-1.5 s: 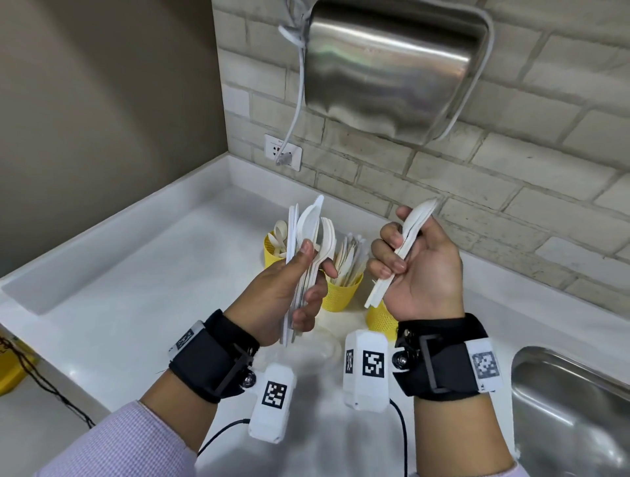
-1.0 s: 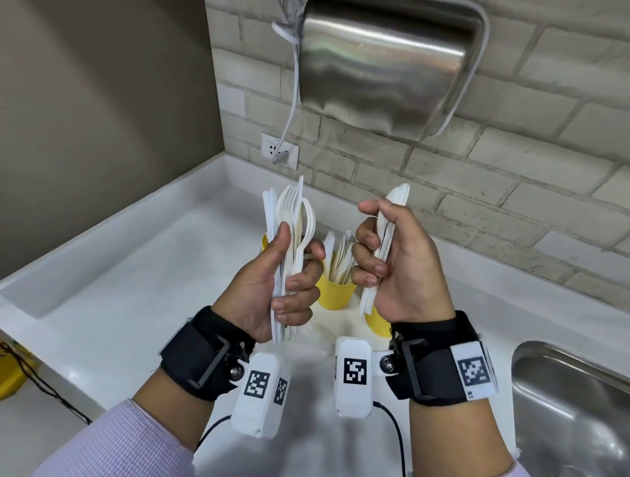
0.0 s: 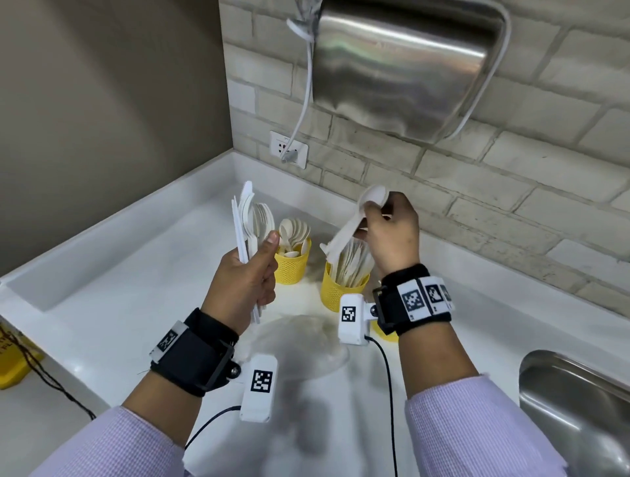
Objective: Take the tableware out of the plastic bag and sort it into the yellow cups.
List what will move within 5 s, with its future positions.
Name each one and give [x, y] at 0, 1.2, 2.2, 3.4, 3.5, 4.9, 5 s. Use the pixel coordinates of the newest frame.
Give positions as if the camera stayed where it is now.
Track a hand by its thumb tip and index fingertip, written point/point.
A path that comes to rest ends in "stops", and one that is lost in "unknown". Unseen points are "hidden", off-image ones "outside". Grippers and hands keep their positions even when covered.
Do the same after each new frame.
bunch of white plastic cutlery with knives: [249, 238] [260, 229] [289, 256] [296, 256] [296, 258] [276, 250] [274, 246]
bunch of white plastic forks: hidden hidden [312, 236] [406, 261] [408, 247] [327, 239] [321, 235]
left hand: [276, 233]/[259, 262] [280, 241]/[258, 271] [304, 246]/[311, 286] [312, 246]/[331, 273] [308, 248]/[335, 276] [294, 248]/[276, 285] [290, 245]/[274, 284]
right hand: [367, 202]/[366, 202] [288, 245]/[292, 230] [316, 241]/[309, 254] [438, 207]/[386, 226] [382, 221]/[370, 230] [293, 241]/[291, 248] [286, 237]/[287, 245]

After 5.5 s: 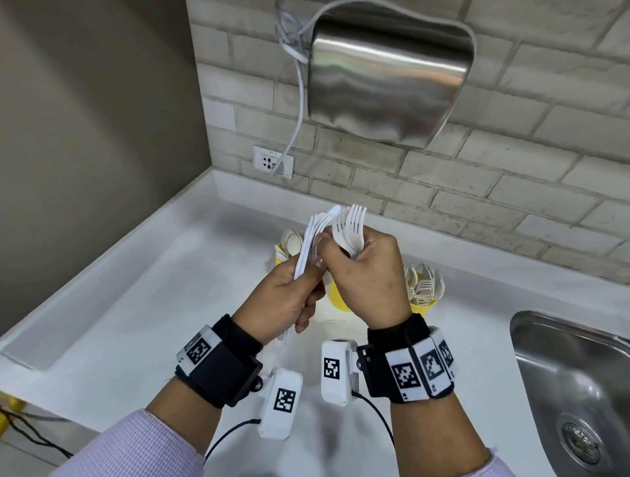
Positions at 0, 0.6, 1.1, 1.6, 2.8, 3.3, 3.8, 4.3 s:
bunch of white plastic cutlery with knives: [307, 252] [321, 244] [333, 248] [335, 248] [327, 251] [337, 251] [312, 266] [310, 268]
bunch of white plastic forks: [349, 234] [371, 231] [388, 226] [448, 223] [374, 232] [436, 239] [441, 224] [396, 247]
left hand: [326, 253]/[321, 284] [329, 248]/[339, 280] [340, 256]/[351, 280] [340, 259]/[347, 283] [338, 254]/[346, 284] [340, 259]/[339, 288] [333, 251]/[344, 270] [336, 250]/[346, 265]
right hand: [323, 236]/[328, 255] [344, 227]/[339, 235] [372, 213]/[375, 222] [462, 201]/[436, 197] [350, 232]/[354, 241] [455, 221]/[431, 213] [395, 199]/[392, 233] [351, 221]/[360, 258]

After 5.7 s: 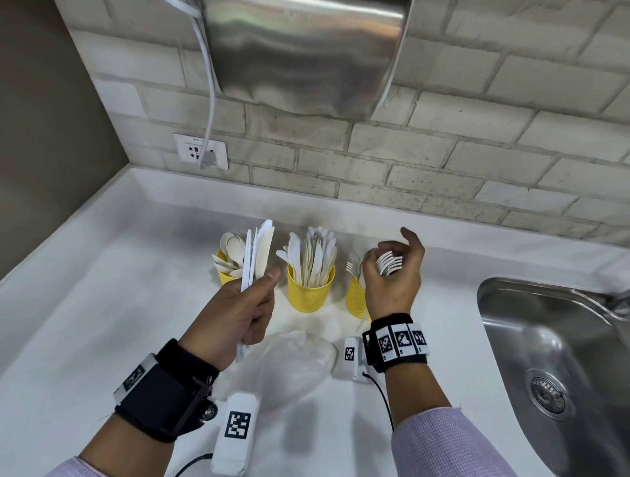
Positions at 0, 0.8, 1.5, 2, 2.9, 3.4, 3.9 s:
bunch of white plastic cutlery with knives: [253, 272] [262, 278] [276, 281] [334, 295] [368, 312] [373, 300] [371, 290]
bunch of white plastic forks: [388, 264] [453, 255] [369, 303] [349, 340] [424, 250] [418, 252] [402, 261]
left hand: [277, 271]/[251, 304] [285, 276]/[260, 310] [293, 286]/[269, 317] [345, 316]/[306, 322] [345, 305]/[357, 303] [349, 299]/[359, 302] [345, 295]/[345, 300]
right hand: [373, 254]/[397, 232] [453, 233]/[435, 237] [356, 317]/[359, 316] [364, 347]/[364, 334] [404, 229]/[411, 257] [410, 221]/[411, 257] [381, 248]/[382, 253]

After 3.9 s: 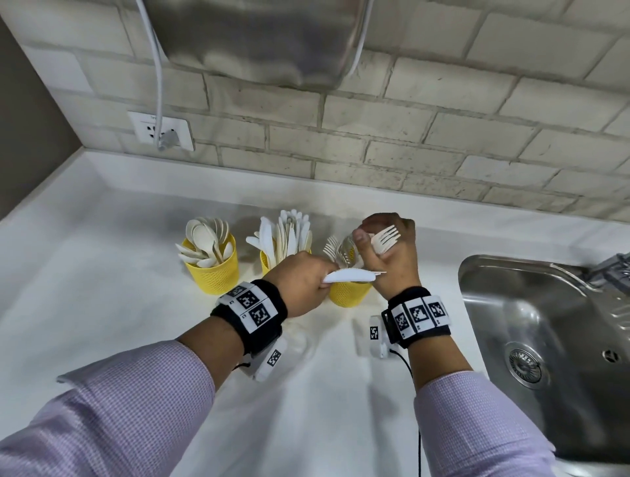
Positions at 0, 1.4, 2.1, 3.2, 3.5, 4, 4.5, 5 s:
bunch of white plastic cutlery with knives: [348, 275] [291, 275] [291, 263] [322, 286] [328, 280] [302, 227] hidden hidden
yellow cup of knives: [274, 263] [274, 263] [274, 263] [274, 263] [274, 263] [290, 276] [284, 280] [283, 279]
left hand: [320, 281]/[319, 286] [298, 311]/[321, 303] [290, 264]/[292, 282] [288, 277]/[290, 316] [288, 268]/[290, 302] [281, 285]/[286, 272] [268, 287]/[275, 273] [231, 272]/[205, 227]
right hand: [357, 230]/[358, 235] [317, 240]/[308, 236] [299, 243]/[302, 256] [333, 254]/[335, 271] [340, 247]/[333, 274] [295, 206]/[308, 229] [265, 225]/[289, 204] [289, 209]/[306, 186]

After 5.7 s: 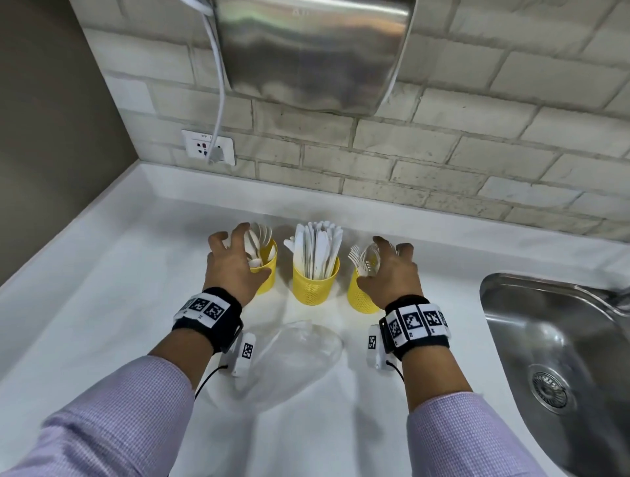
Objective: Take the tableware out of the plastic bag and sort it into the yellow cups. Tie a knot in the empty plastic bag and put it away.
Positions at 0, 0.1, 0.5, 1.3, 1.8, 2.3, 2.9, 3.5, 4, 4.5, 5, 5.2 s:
translucent plastic bag: [289, 362] [289, 362] [289, 362] [281, 386] [302, 424] outside outside outside outside outside outside hidden
left hand: [269, 274]/[248, 228] [268, 268]/[243, 224] [301, 290]/[308, 272] [275, 345]/[274, 332] [295, 351]/[307, 304] [278, 331]/[281, 335] [378, 397]/[348, 310] [338, 359]/[352, 351] [343, 381]/[335, 386] [303, 403]/[293, 404] [245, 364]/[253, 354] [233, 322]/[239, 314]
right hand: [364, 279]/[375, 240] [361, 279]/[378, 240] [327, 290]/[323, 282] [302, 329]/[297, 306] [327, 352]/[319, 344] [340, 357]/[343, 353] [410, 359]/[397, 351] [410, 375]/[412, 326] [436, 372]/[428, 346] [386, 428]/[383, 414] [420, 387]/[422, 371] [455, 327]/[456, 305]

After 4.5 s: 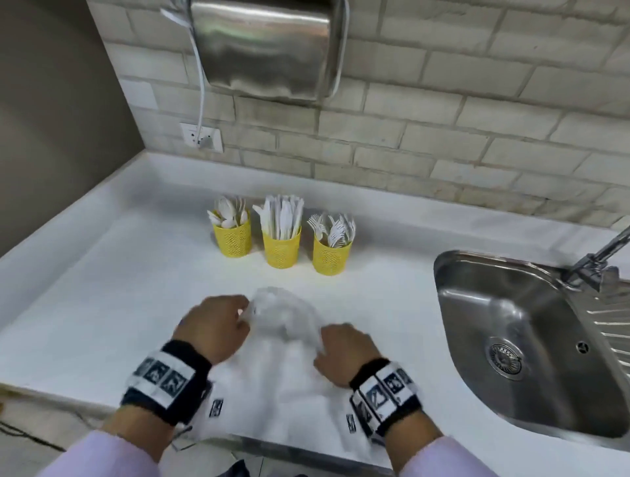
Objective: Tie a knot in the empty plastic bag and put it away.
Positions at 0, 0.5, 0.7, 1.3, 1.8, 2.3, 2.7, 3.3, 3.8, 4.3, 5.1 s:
translucent plastic bag: [282, 332] [278, 314] [277, 258] [274, 261] [271, 322] [283, 283] [297, 253] [321, 248] [329, 252] [327, 250] [323, 220]
left hand: [247, 311]/[241, 316] [202, 277]/[212, 276] [184, 226]/[189, 221] [209, 248]/[215, 247] [250, 320]/[242, 296] [270, 284]/[264, 283] [292, 263]/[308, 254] [309, 229]/[312, 229] [320, 228]/[330, 231] [316, 235]/[294, 255] [314, 228]/[318, 253]
right hand: [318, 343]/[319, 336] [348, 313]/[350, 300] [358, 250]/[358, 232] [358, 251]/[351, 215] [323, 321]/[304, 301] [295, 284]/[277, 250] [279, 295]/[305, 211] [325, 262]/[329, 238] [335, 243]/[330, 250] [338, 256]/[330, 247] [327, 230]/[314, 236]

